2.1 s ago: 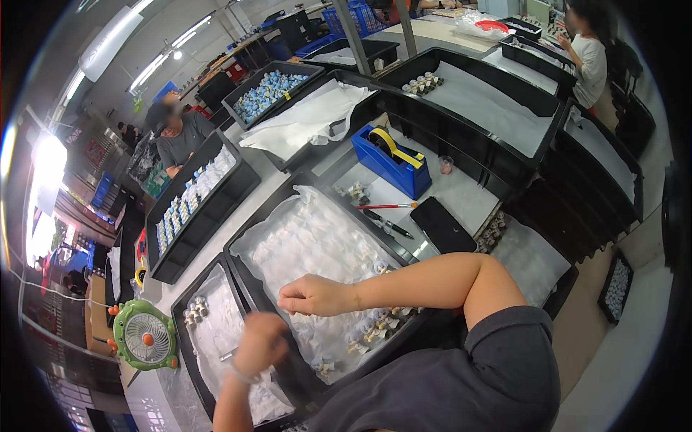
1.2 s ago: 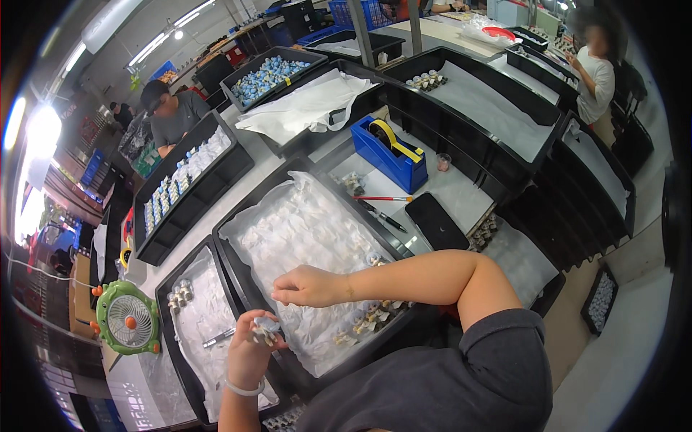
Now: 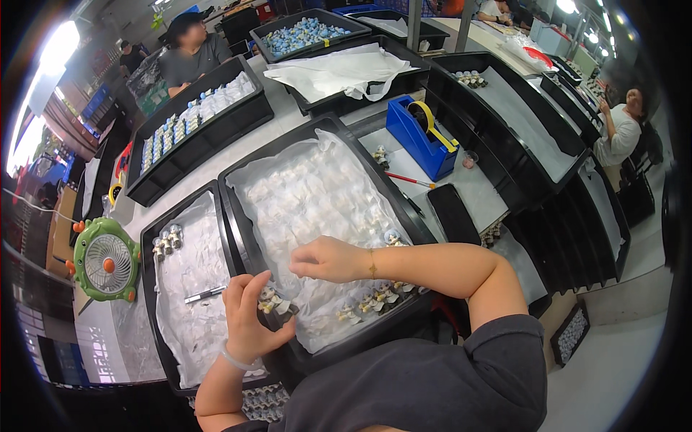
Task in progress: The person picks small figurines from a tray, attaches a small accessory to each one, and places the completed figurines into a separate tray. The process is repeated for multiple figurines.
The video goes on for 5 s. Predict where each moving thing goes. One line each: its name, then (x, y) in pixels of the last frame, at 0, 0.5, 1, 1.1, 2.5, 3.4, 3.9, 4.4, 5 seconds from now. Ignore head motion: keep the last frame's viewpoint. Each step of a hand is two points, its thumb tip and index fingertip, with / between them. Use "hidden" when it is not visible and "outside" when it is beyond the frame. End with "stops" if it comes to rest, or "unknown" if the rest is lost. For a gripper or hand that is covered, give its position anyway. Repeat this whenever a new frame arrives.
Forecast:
small blue-haired figurine in white: (275, 301) (269, 301) (267, 294) (261, 296) (180, 231) stops
small blue-haired figurine in white: (347, 313) (347, 313) (347, 313) (347, 313) (347, 313) (347, 313) (342, 306) (276, 294) (273, 298)
left hand: (284, 319)/(267, 275) (295, 313)/(264, 272) (292, 318)/(260, 265) (281, 329)/(257, 265) (181, 240)/(169, 214) (347, 321)/(339, 297) (344, 323)/(338, 298) (254, 315)/(270, 268) (303, 324)/(266, 267)

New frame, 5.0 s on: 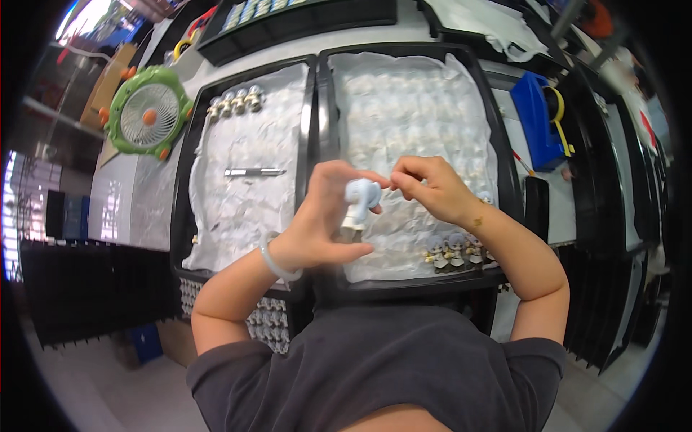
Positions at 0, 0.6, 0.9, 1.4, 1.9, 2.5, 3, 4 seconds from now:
small blue-haired figurine in white: (358, 207) (365, 217) (364, 218) (368, 222) (380, 191) (616, 88) (617, 116) hidden
left hand: (371, 250)/(359, 167) (384, 245)/(377, 182) (384, 246)/(377, 182) (377, 233)/(386, 191) (364, 243)/(338, 174) (340, 211)/(338, 164) (339, 222)/(339, 182) (399, 265)/(398, 240)
right hand: (393, 181)/(397, 188) (386, 244)/(391, 236) (386, 246)/(394, 237) (382, 240)/(391, 230) (366, 218)/(369, 217) (607, 95)/(610, 102) (612, 119)/(619, 123) (594, 89)/(595, 80)

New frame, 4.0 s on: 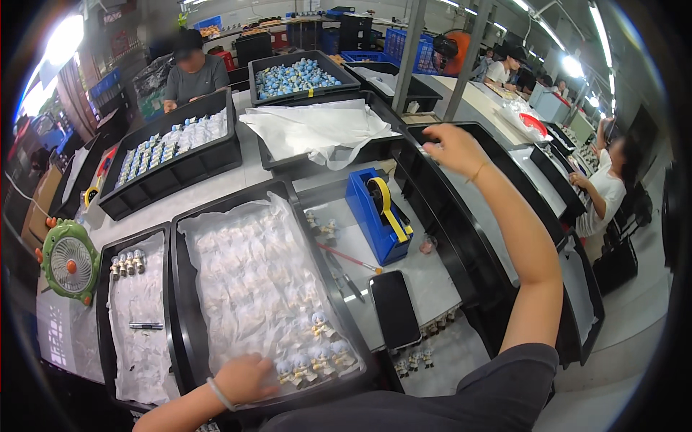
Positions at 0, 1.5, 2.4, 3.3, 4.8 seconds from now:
small blue-haired figurine in white: (285, 373) (218, 357) (187, 349) (226, 365) (223, 371)
left hand: (274, 387)/(266, 367) (210, 348)/(223, 335) (204, 375)/(184, 321) (233, 389)/(208, 349) (225, 407)/(214, 347)
right hand: (428, 150)/(430, 138) (307, 354)/(303, 342) (242, 343)/(235, 336) (237, 364)/(225, 362) (227, 356)/(238, 374)

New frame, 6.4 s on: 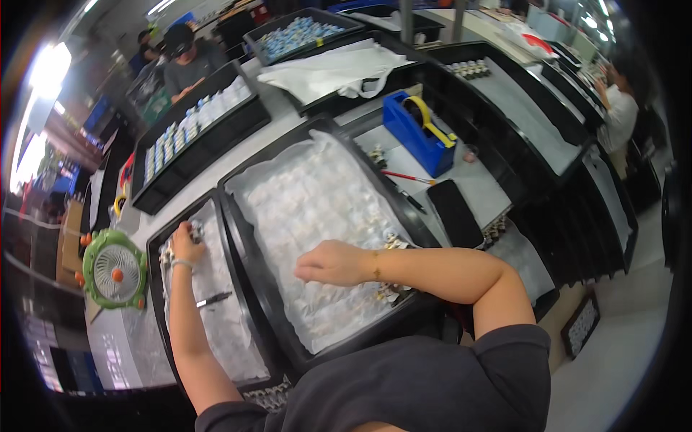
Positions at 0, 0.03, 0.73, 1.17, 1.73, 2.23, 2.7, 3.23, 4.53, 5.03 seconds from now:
small blue-haired figurine in white: (386, 294) (386, 294) (386, 294) (381, 289) (281, 292) (287, 302) (308, 308) (311, 307) (208, 219) (208, 222)
left hand: (201, 240)/(193, 222) (200, 242)/(191, 223) (378, 308)/(376, 271) (372, 300)/(376, 271) (282, 322)/(279, 256) (307, 320)/(285, 274) (326, 331)/(302, 284) (330, 337)/(303, 285) (214, 231)/(204, 208) (204, 217)/(201, 197)
right hand: (299, 272)/(312, 279) (296, 273)/(311, 280) (310, 228)/(311, 242) (306, 234)/(308, 248) (315, 241)/(314, 254) (317, 275)/(324, 277) (330, 300)/(322, 295) (334, 301)/(332, 298) (321, 263)/(315, 261) (310, 263)/(303, 258)

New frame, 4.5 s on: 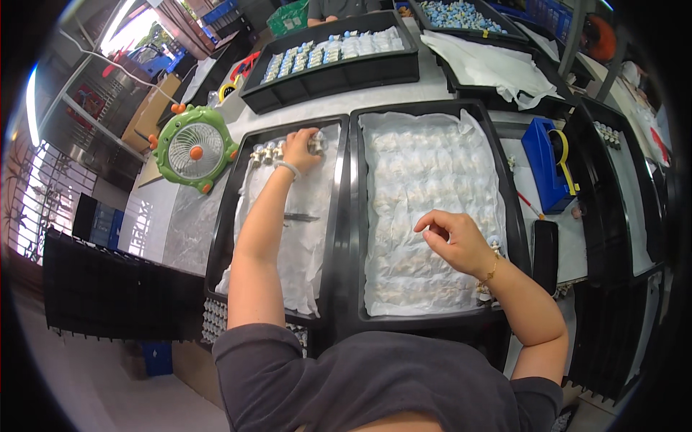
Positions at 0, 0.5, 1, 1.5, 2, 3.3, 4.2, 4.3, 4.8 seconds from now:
small blue-haired figurine in white: (483, 291) hidden hidden hidden (400, 244) (403, 249) (373, 248) (374, 248) (380, 239)
left hand: (317, 157)/(317, 131) (319, 138)/(325, 119) (445, 268)/(455, 259) (437, 250)/(446, 238) (394, 259)/(407, 211) (402, 274)/(407, 223) (362, 293)/(385, 208) (365, 295)/(384, 209) (375, 271)/(394, 210)
right hand: (429, 235)/(423, 231) (427, 230)/(421, 222) (438, 221)/(431, 214) (455, 212)/(448, 205) (418, 248)/(418, 230) (419, 252)/(407, 232) (439, 222)/(427, 214) (440, 222)/(427, 214) (446, 221)/(434, 210)

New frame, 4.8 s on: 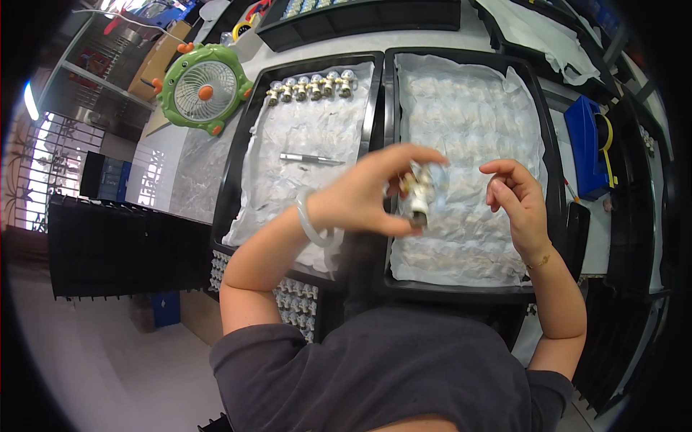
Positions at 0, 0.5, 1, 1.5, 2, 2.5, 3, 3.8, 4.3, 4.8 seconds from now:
small blue-haired figurine in white: (418, 194) (358, 78) (362, 84) stops
small blue-haired figurine in white: (531, 226) (531, 226) (531, 226) (531, 226) (494, 221) (437, 215) (417, 201) (436, 233) (439, 245) (435, 217)
left hand: (408, 232)/(436, 162) (357, 93)/(360, 67) (367, 101)/(373, 79) (407, 269)/(424, 256) (391, 247)/(407, 231) (415, 244)/(435, 194) (411, 238)/(413, 168) (425, 249)/(449, 196) (425, 248)/(454, 214) (421, 235)/(440, 184)
right hand: (493, 185)/(481, 170) (487, 177)/(477, 164) (569, 148)/(558, 129) (534, 212)/(537, 190) (517, 216)/(524, 197) (415, 225)/(430, 156) (430, 201)/(420, 211) (439, 230)/(419, 226) (441, 238)/(420, 228) (444, 214)/(445, 222)

